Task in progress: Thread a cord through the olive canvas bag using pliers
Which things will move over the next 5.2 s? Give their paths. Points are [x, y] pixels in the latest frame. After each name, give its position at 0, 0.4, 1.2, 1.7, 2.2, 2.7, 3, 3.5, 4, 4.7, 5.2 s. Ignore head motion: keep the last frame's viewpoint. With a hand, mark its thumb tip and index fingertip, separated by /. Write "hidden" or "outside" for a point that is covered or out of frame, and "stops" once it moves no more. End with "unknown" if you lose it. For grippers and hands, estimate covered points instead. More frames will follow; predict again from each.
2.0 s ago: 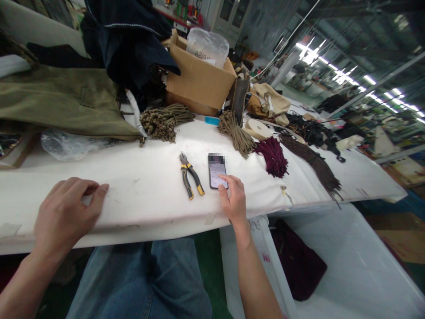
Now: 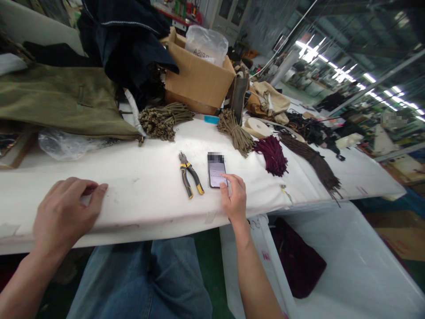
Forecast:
right hand: [223, 184]/[222, 176] [229, 180]/[227, 175] [229, 181]/[226, 175] [229, 181]/[225, 176] [230, 180]/[227, 173] [232, 180]/[229, 173] [234, 180]/[231, 173] [232, 169]/[226, 162] [229, 169]/[223, 164] [240, 172]/[230, 178] [235, 175]/[225, 178]

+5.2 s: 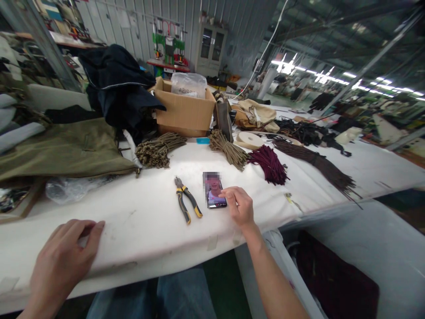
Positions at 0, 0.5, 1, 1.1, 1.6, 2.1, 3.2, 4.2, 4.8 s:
right hand: [229, 193]/[220, 197] [225, 190]/[218, 186] [230, 188]/[223, 186] stops

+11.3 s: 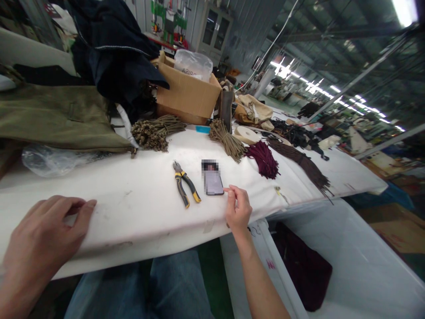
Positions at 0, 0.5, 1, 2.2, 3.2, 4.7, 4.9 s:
right hand: [232, 194]/[228, 187] [227, 192]/[221, 185] [225, 194]/[217, 191] [222, 187]/[217, 178] [219, 188]/[214, 182] stops

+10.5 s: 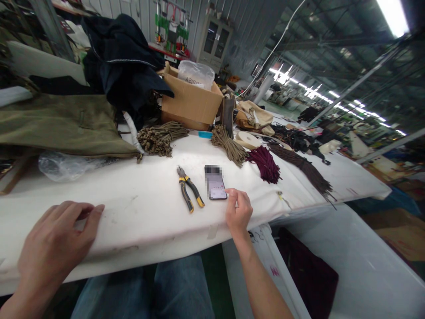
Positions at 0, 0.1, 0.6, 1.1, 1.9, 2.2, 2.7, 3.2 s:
right hand: [233, 193]/[226, 191] [233, 193]/[226, 191] [226, 194]/[220, 189] [222, 194]/[217, 188] stops

